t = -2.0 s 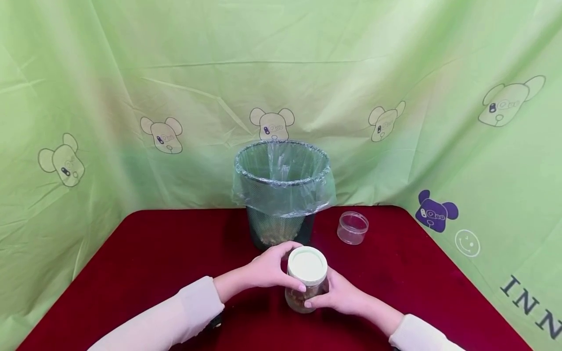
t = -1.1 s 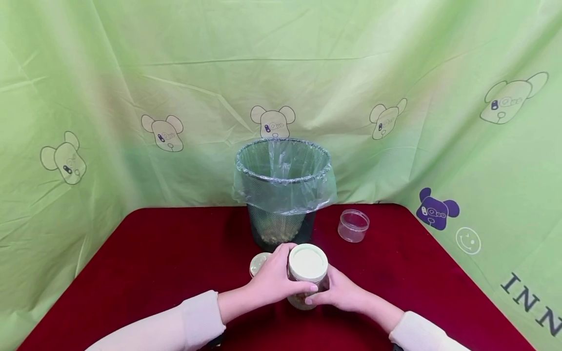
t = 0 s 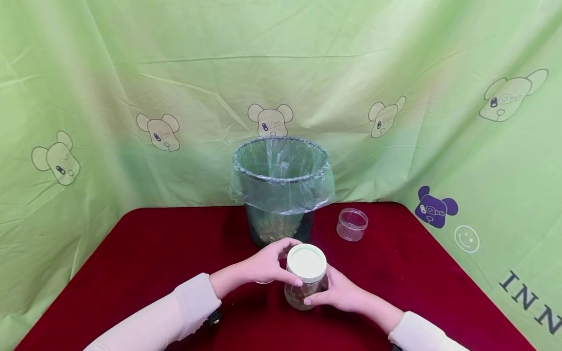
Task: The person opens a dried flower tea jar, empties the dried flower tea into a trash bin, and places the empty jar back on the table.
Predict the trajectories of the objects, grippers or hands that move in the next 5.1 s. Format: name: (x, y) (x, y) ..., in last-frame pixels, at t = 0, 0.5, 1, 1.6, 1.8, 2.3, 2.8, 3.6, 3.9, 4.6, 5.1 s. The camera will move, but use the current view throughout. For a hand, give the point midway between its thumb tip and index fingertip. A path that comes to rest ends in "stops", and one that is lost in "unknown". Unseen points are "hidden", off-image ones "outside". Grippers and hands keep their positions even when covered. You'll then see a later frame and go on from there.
pale green jar lid: (306, 262) (307, 262) (306, 262) (307, 262) (306, 262) (306, 262) (307, 261) (290, 246) (271, 242) (238, 240) (234, 248)
left hand: (309, 266) (309, 267) (310, 269) (310, 263) (311, 265) (313, 267) (313, 265) (295, 250) (277, 246) (243, 243) (239, 250)

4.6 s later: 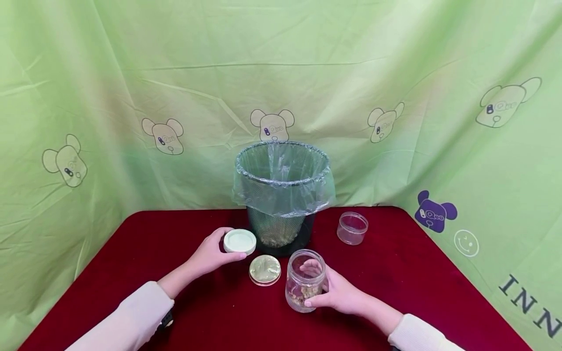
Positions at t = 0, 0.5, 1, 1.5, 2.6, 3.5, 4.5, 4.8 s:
pale green jar lid: (240, 242) (236, 250) (233, 256) (233, 258) (232, 261) stops
left hand: (244, 245) (240, 252) (238, 259) (236, 263) (235, 266) (229, 210) (243, 164) (246, 161)

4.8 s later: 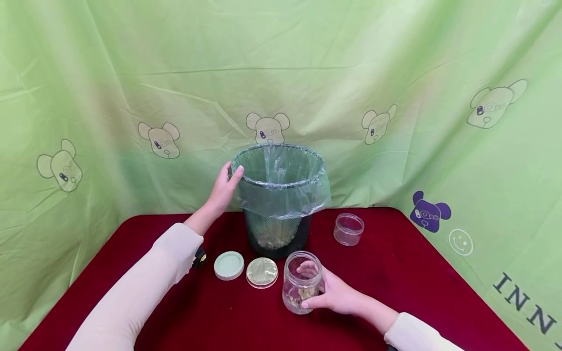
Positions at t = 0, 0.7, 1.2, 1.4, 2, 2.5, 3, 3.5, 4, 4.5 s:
clear glass jar: (302, 283) (302, 283) (302, 283) (302, 283) (305, 279) (322, 255) (348, 216) (358, 168) (350, 141) (334, 129)
right hand: (307, 288) (307, 288) (307, 287) (308, 287) (310, 281) (328, 259) (352, 220) (362, 170) (354, 144) (340, 131)

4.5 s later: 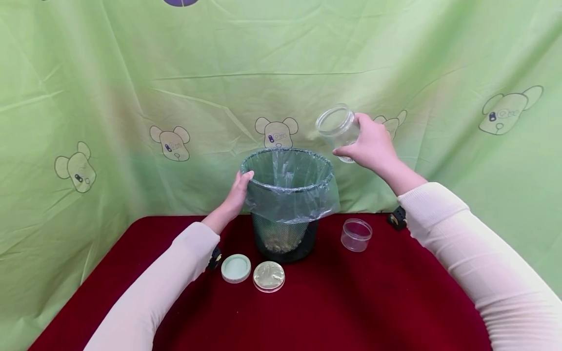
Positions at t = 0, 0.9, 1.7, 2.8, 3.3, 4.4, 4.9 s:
clear glass jar: (343, 134) (322, 142) stops
right hand: (350, 135) (333, 142) (335, 138) (335, 134) (331, 135) (326, 136) (323, 137)

